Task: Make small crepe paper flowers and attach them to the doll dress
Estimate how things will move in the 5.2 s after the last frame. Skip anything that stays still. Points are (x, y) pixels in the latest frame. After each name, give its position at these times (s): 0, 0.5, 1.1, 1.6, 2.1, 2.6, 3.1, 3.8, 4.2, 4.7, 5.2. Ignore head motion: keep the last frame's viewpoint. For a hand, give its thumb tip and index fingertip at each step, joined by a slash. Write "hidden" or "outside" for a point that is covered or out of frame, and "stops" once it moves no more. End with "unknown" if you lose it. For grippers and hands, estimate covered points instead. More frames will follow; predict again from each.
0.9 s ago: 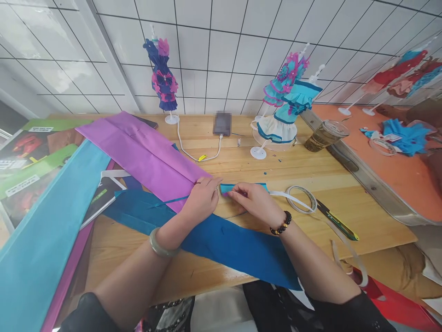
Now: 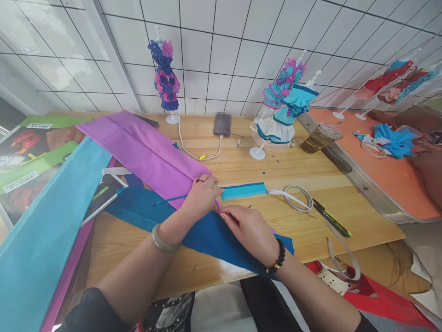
narrow purple paper strip: (219, 207) (234, 197) (237, 197) (243, 196) (246, 193) (246, 192) (246, 191) (246, 191) (247, 191) (254, 192) (269, 192)
left hand: (216, 194)/(224, 193) (223, 194)/(233, 185) (227, 198)/(228, 202) (222, 199)/(221, 204) (221, 196)/(220, 201) (220, 195)/(218, 201) (221, 195)/(218, 201) (221, 194)/(218, 199) (219, 193)/(218, 197) (228, 193)/(232, 190) (256, 211)/(255, 200)
right hand: (225, 213)/(220, 215) (242, 199)/(240, 205) (244, 199)/(241, 205) (260, 197)/(255, 199) (267, 191)/(264, 185) (267, 191)/(264, 182) (267, 190)/(265, 183) stops

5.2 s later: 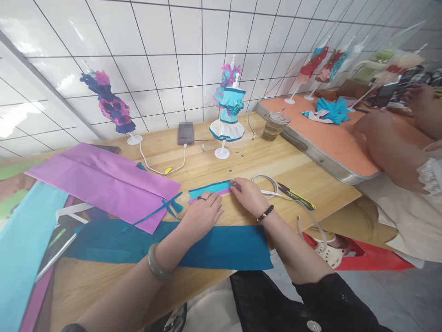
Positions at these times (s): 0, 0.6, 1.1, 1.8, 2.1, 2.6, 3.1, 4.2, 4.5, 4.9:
narrow purple paper strip: (223, 192) (227, 190) (227, 190) (220, 192) (218, 192) (209, 194) stops
white tape backing strip: (278, 195) (272, 180) (262, 179) (262, 208) stops
left hand: (223, 211)/(222, 201) (222, 210)/(223, 201) (224, 211)/(221, 202) (222, 213)/(222, 201) (219, 211)/(221, 201) (215, 209)/(220, 200) (201, 195)/(204, 193) (197, 195)/(195, 188) stops
right hand: (232, 186)/(230, 184) (248, 188)/(245, 186) (264, 182)/(260, 173) (244, 201)/(232, 189) (239, 206)/(228, 194) (227, 207)/(216, 198) (227, 206)/(215, 198) (233, 206)/(225, 196) (234, 205)/(228, 193) (237, 203)/(231, 193)

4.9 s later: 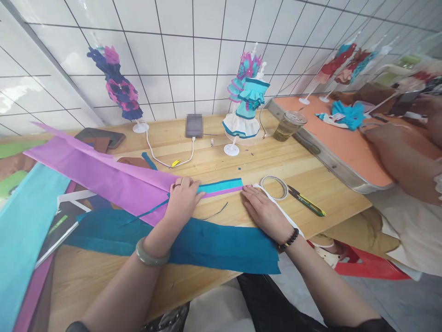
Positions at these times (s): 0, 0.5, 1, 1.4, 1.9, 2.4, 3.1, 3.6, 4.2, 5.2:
light blue paper strip with teal edge: (218, 186) (218, 186) (218, 186) (218, 186) (220, 186) (222, 187) (224, 185) (231, 183) (233, 178) (226, 179)
narrow purple paper strip: (220, 193) (220, 193) (220, 193) (223, 193) (226, 193) (229, 193) (233, 191) (243, 189) (242, 183) (232, 182)
black and yellow thread snips: (307, 202) (307, 202) (298, 196) (310, 198) (300, 215) (264, 212) (263, 207) (269, 209) (270, 207) (262, 202)
left hand: (204, 193)/(201, 184) (200, 183)/(199, 179) (199, 190)/(199, 190) (208, 191)/(205, 182) (213, 195)/(208, 173) (222, 195)/(213, 174) (221, 191)/(212, 171) (235, 188)/(224, 167) (231, 179)/(221, 161) (216, 177)/(211, 166)
right hand: (247, 204)/(240, 192) (301, 185)/(296, 179) (307, 208)/(299, 199) (318, 208)/(312, 200) (292, 202)/(282, 206) (262, 205)/(253, 214) (258, 199)/(249, 207) (261, 202)/(250, 209) (260, 199)/(249, 207) (254, 195)/(244, 204)

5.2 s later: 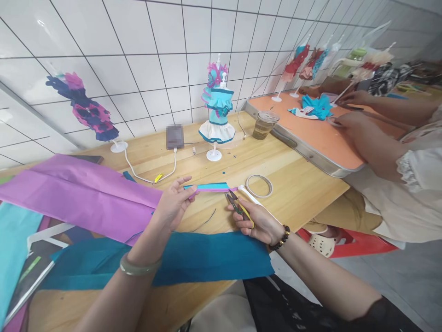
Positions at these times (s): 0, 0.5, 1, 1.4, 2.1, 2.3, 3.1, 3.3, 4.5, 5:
light blue paper strip with teal edge: (208, 187) (207, 188) (206, 190) (206, 190) (203, 192) (199, 191) (167, 193) (133, 202) stops
narrow purple paper strip: (212, 191) (211, 193) (210, 195) (209, 195) (204, 199) (201, 198) (165, 201) (158, 203) stops
black and yellow thread snips: (239, 207) (241, 204) (241, 201) (240, 201) (240, 203) (242, 206) (211, 209) (205, 210) stops
left hand: (197, 187)/(192, 177) (198, 189)/(193, 178) (192, 198)/(189, 187) (192, 198)/(190, 188) (190, 199)/(189, 187) (186, 197)/(186, 185) (167, 201)/(162, 189) (183, 201)/(186, 189) (180, 195)/(186, 203) (186, 198)/(192, 203)
right hand: (238, 198)/(231, 208) (240, 193)/(233, 203) (239, 193)/(235, 204) (238, 193)/(235, 204) (239, 194)/(235, 206) (241, 197)/(235, 209) (213, 201)/(202, 216) (208, 202)/(194, 217) stops

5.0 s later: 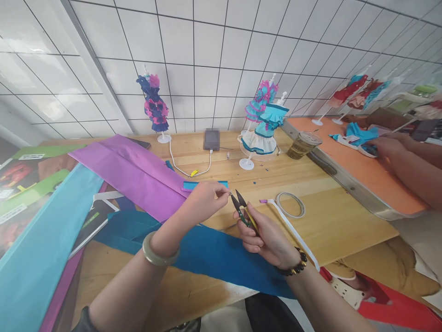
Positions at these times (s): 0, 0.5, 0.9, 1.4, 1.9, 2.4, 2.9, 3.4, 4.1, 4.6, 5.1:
light blue paper strip with teal edge: (193, 185) (193, 185) (193, 185) (193, 185) (193, 185) (193, 185) (193, 185) (193, 185) (193, 185) (228, 186) (244, 187)
narrow purple paper strip: (221, 190) (221, 190) (221, 190) (221, 190) (221, 190) (221, 190) (221, 190) (221, 190) (221, 190) (230, 194) (249, 195)
black and yellow thread snips: (244, 211) (248, 213) (262, 194) (256, 203) (267, 188) (279, 157) (278, 156) (293, 165) (269, 205) (251, 197) (281, 190)
left hand: (229, 194)/(232, 201) (223, 184)/(224, 192) (235, 197)/(236, 206) (235, 203)/(242, 207) (226, 192)/(229, 201) (225, 188)/(228, 183) (225, 190)/(228, 184) (205, 176)/(206, 168) (192, 178)/(192, 165) (218, 181)/(218, 166) (218, 184)/(219, 171)
right hand: (249, 203)/(235, 217) (251, 206)/(237, 219) (246, 202)/(248, 197) (245, 204)/(243, 199) (252, 194)/(256, 188) (269, 169)/(275, 165) (268, 168)/(275, 164) (280, 169)/(288, 171) (260, 212)/(255, 217) (240, 193)/(241, 198) (262, 188)/(268, 191)

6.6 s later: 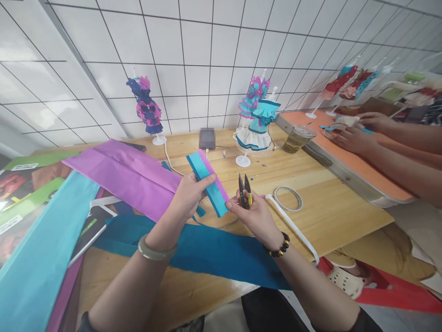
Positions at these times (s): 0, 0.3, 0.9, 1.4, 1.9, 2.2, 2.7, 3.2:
light blue paper strip with teal edge: (207, 183) (208, 183) (213, 181) (201, 174) (199, 178) (200, 181) stops
narrow purple paper strip: (215, 176) (214, 175) (219, 176) (204, 166) (201, 170) (201, 172) stops
black and yellow thread snips: (245, 193) (250, 191) (252, 188) (248, 192) (234, 201) (235, 198) (236, 194) (238, 192)
left hand: (217, 176)/(216, 178) (216, 175)/(213, 178) (219, 177)/(221, 181) (218, 176)/(218, 178) (218, 176)/(219, 181) (220, 178)/(223, 185) stops
right hand: (227, 204)/(236, 200) (232, 201)/(241, 198) (236, 197)/(244, 194) (248, 188)/(238, 198) (239, 192)/(225, 204) (241, 188)/(231, 209) (240, 187)/(232, 204) (241, 188)/(235, 204)

